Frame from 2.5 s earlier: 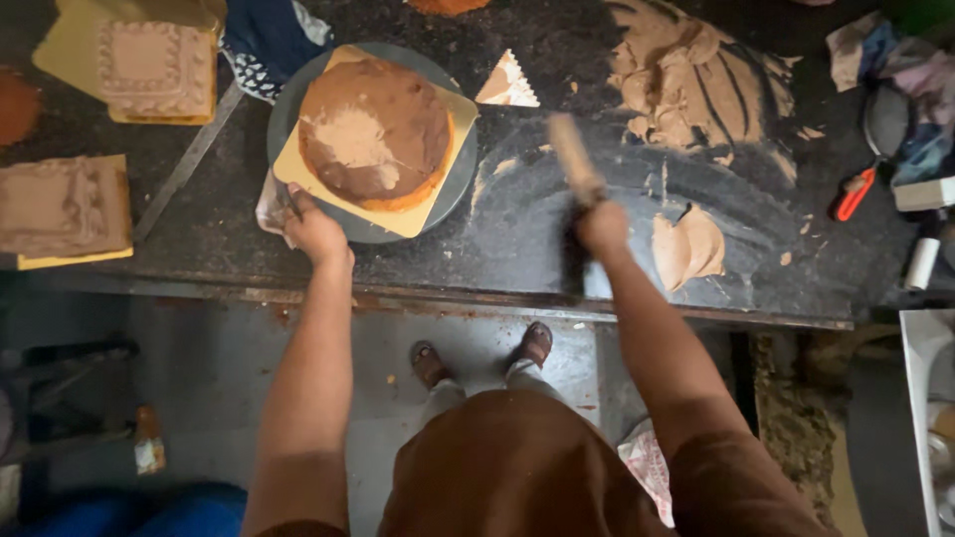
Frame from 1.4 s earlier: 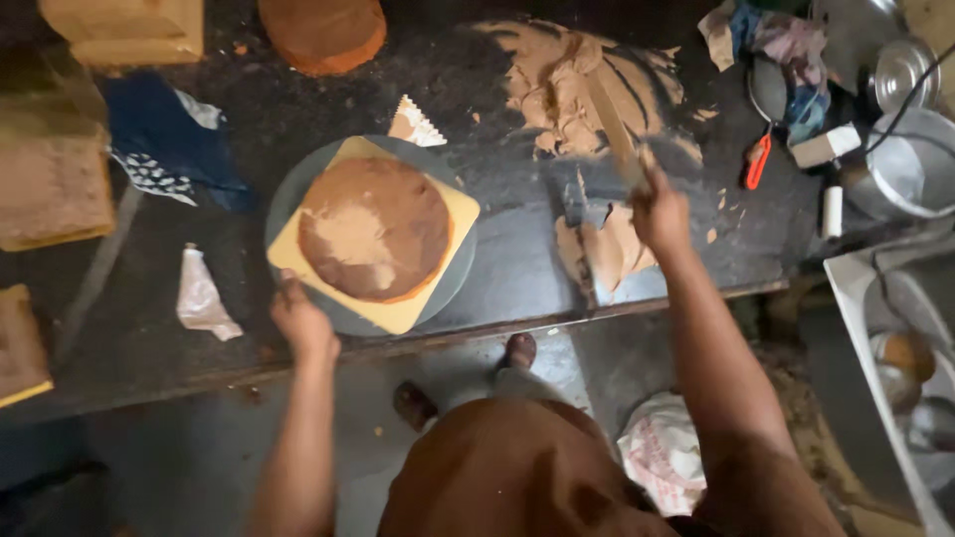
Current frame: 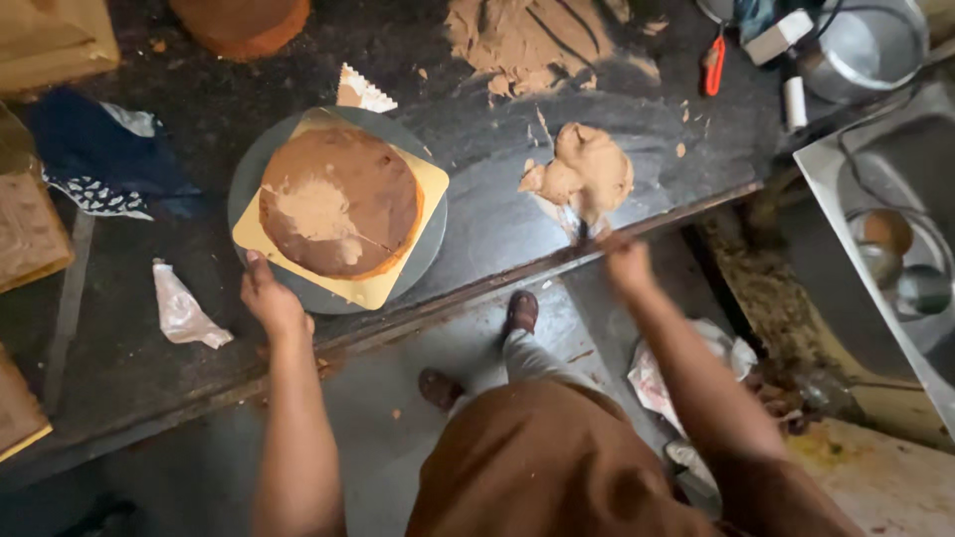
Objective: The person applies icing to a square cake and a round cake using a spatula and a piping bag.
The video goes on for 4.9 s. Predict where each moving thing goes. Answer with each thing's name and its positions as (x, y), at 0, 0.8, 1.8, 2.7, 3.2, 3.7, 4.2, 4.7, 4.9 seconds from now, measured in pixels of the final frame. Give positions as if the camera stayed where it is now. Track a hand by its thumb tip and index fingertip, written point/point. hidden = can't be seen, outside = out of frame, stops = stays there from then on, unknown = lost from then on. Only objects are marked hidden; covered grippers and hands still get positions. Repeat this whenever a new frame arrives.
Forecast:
long metal icing spatula: (594, 221) (598, 195) (561, 204) (605, 194) (689, 180) (589, 226) (559, 259) (664, 181) (642, 188)
left hand: (250, 255)/(270, 247) (245, 254)/(262, 246) (259, 255)/(275, 247) (251, 275)/(268, 257) (259, 272)/(276, 259) (259, 258)/(276, 249) stops
right hand: (608, 241)/(610, 247) (594, 238)/(598, 238) (568, 233)/(568, 231) (600, 238)/(604, 240) (713, 238)/(708, 199) (614, 269)/(615, 241) (595, 296)/(584, 266) (694, 222)/(691, 201) (642, 230)/(649, 209)

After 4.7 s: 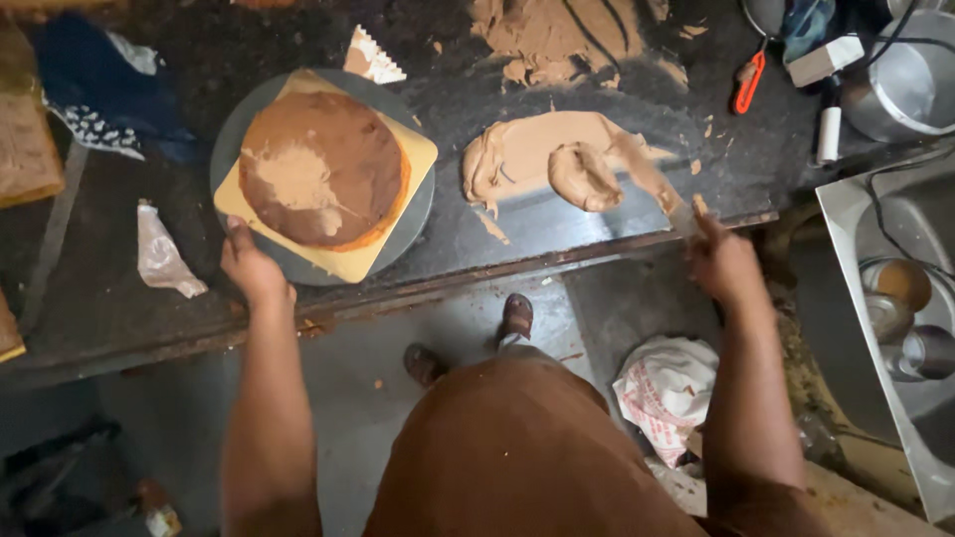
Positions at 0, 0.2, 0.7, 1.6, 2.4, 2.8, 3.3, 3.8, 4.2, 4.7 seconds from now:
long metal icing spatula: (668, 200) (647, 203) (589, 265) (601, 233) (437, 164) (386, 159) (496, 140) (550, 234) (473, 116) (396, 192)
round cake on gold board: (322, 172) (322, 172) (322, 172) (322, 172) (322, 172) (322, 172) (322, 172) (322, 172) (322, 172) (359, 182)
grey cake turntable: (322, 178) (322, 178) (322, 178) (322, 178) (322, 178) (322, 178) (322, 178) (322, 178) (322, 178) (336, 196)
left hand: (232, 221)/(253, 212) (237, 224)/(256, 212) (238, 221)/(260, 215) (246, 232)/(269, 221) (251, 249)/(271, 247) (244, 259)/(233, 263) (401, 293)/(417, 308) (438, 313)/(424, 327) (476, 265)/(470, 260) (233, 270)/(285, 257)
right hand: (692, 249)/(694, 225) (640, 246)/(651, 225) (619, 293)/(609, 276) (607, 269)/(615, 243) (503, 225)/(491, 215) (473, 206)/(453, 181) (462, 233)/(458, 230) (626, 158)/(634, 157) (457, 196)/(451, 148) (462, 221)/(451, 211)

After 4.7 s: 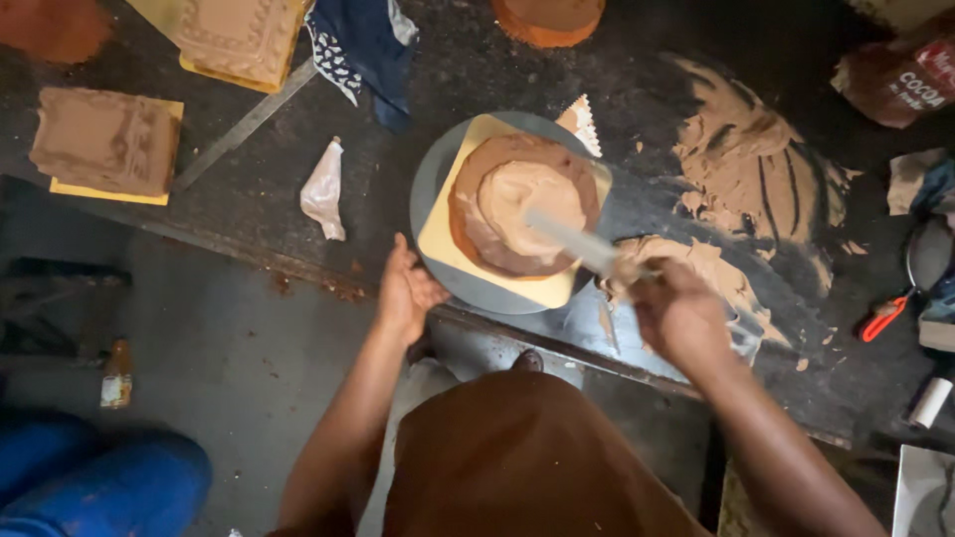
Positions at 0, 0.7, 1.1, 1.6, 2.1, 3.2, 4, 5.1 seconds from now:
long metal icing spatula: (585, 248) (555, 260) (580, 231) (580, 251) (574, 268) (567, 250) (584, 264) (553, 260)
left hand: (399, 233)/(434, 240) (382, 234)/(405, 226) (393, 244)/(431, 237) (389, 252)/(443, 251) (386, 258)/(449, 260) (381, 262)/(448, 261) (396, 217)/(425, 220) (414, 289)/(477, 314)
right hand: (633, 304)/(627, 290) (598, 304)/(598, 285) (610, 294)/(609, 275) (615, 311)/(613, 294) (613, 328)/(615, 313) (599, 304)/(599, 283) (619, 321)/(623, 311) (594, 314)/(593, 299)

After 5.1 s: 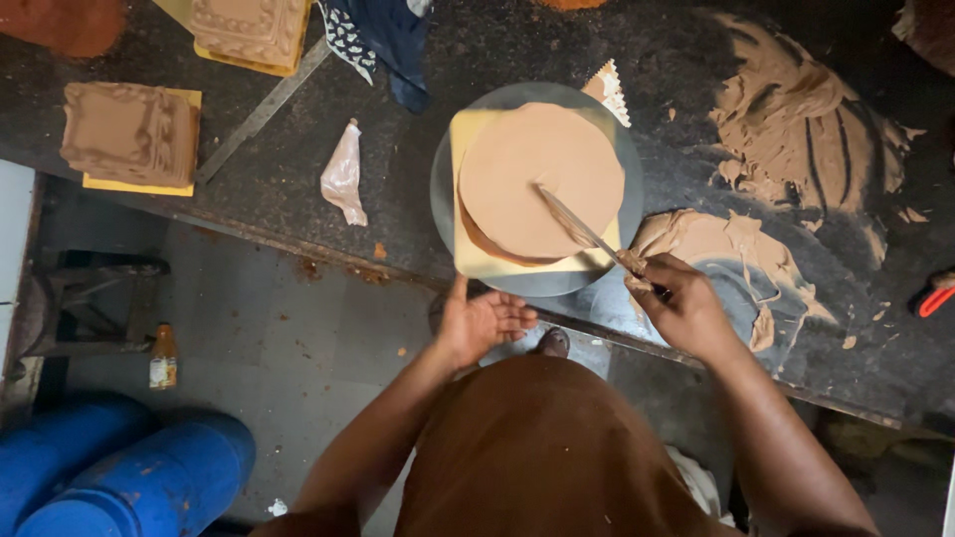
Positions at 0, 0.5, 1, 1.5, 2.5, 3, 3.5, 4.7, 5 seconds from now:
long metal icing spatula: (588, 233) (574, 247) (604, 210) (581, 235) (602, 234) (591, 229) (581, 229) (596, 205) (625, 216)
round cake on gold board: (540, 182) (547, 190) (556, 186) (544, 178) (548, 182) (544, 188) (545, 179) (552, 174) (558, 170)
left hand: (442, 267)/(508, 291) (429, 250)/(499, 264) (422, 248)/(486, 252) (409, 236)/(479, 236) (504, 308)/(511, 303) (485, 295)/(494, 295) (450, 288)/(465, 268) (427, 131)/(446, 139) (458, 149)/(462, 155)
right hand: (633, 287)/(631, 272) (620, 291)/(619, 271) (633, 268)/(641, 258) (624, 281)/(625, 257) (639, 283)/(636, 265) (630, 277)/(625, 256) (620, 278)/(621, 261) (626, 261)/(630, 246) (658, 275)/(664, 260)

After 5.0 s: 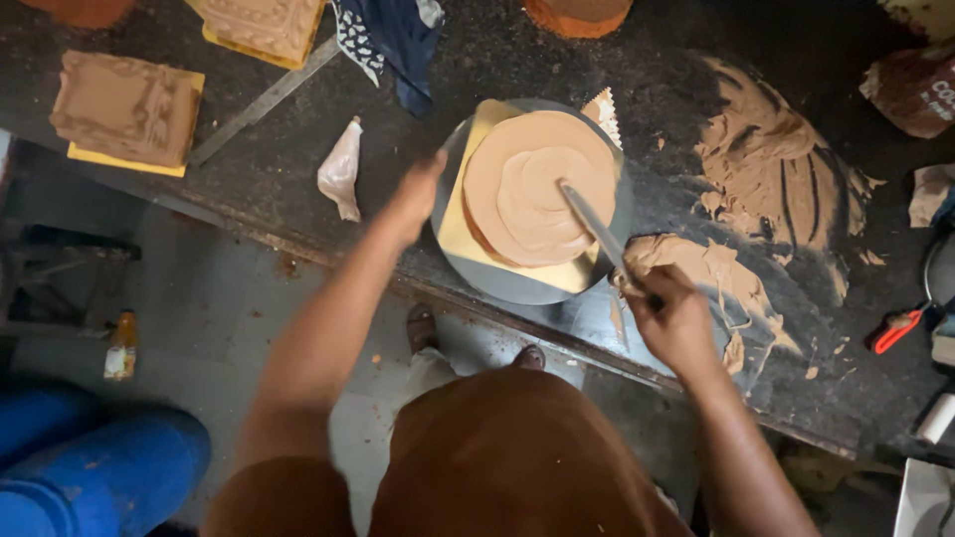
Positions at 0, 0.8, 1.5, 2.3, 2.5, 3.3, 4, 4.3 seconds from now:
long metal icing spatula: (601, 236) (573, 242) (570, 247) (542, 271) (562, 260) (815, 393) (678, 268) (583, 318)
round cake on gold board: (539, 188) (523, 189) (521, 196) (529, 199) (523, 202) (513, 186) stops
grey cake turntable: (531, 201) (519, 201) (518, 207) (521, 212) (518, 213) (511, 195) stops
left hand: (443, 161)/(446, 167) (451, 291)/(458, 280) (457, 308)/(462, 305) (415, 278)/(441, 265) (410, 275)/(433, 267) (657, 392)/(614, 390) (591, 369)/(594, 327) (526, 330)/(528, 316)
right hand: (630, 294)/(636, 280) (613, 295)/(608, 274) (607, 299)/(604, 272) (584, 313)/(577, 290) (607, 311)/(596, 279) (800, 304)/(810, 285) (653, 285)/(648, 277) (599, 355)/(599, 346)

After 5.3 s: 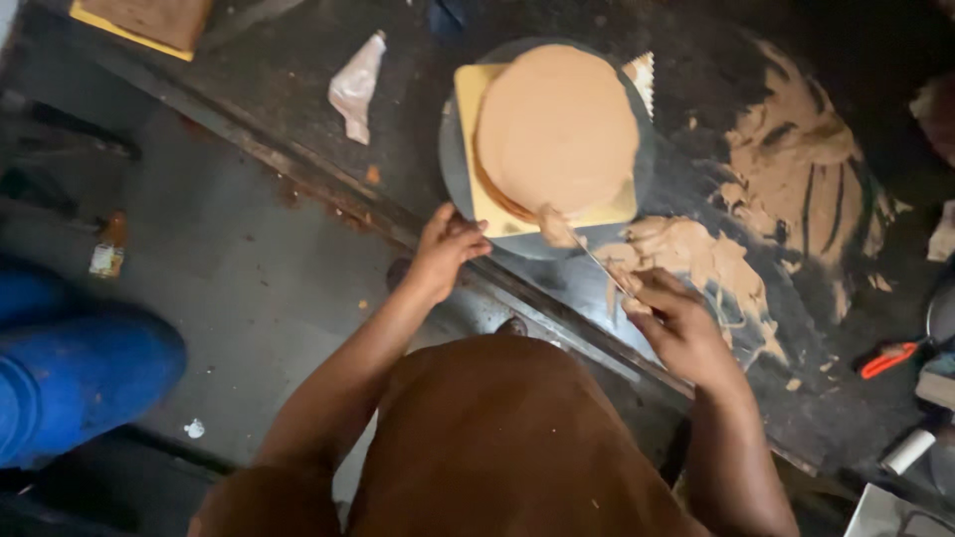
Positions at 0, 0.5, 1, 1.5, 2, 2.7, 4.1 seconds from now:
long metal icing spatula: (594, 258) (591, 156) (438, 109) (439, 131) (451, 125) (653, 42) (613, 266)
round cake on gold board: (555, 134) (503, 122) (471, 108) (473, 116) (470, 114) (528, 145) (596, 180)
grey cake turntable: (546, 149) (497, 138) (468, 134) (469, 138) (468, 137) (518, 157) (577, 188)
left hand: (480, 226)/(473, 207) (465, 212)/(465, 191) (468, 207)/(483, 198) (468, 199)/(482, 198) (465, 201)/(479, 193) (476, 223)/(484, 213) (473, 222)/(473, 215)
right hand: (635, 315)/(627, 295) (616, 197)/(616, 185) (483, 145)/(478, 131) (497, 150)/(485, 136) (500, 145)/(503, 135) (699, 100)/(709, 85) (640, 321)/(633, 320)

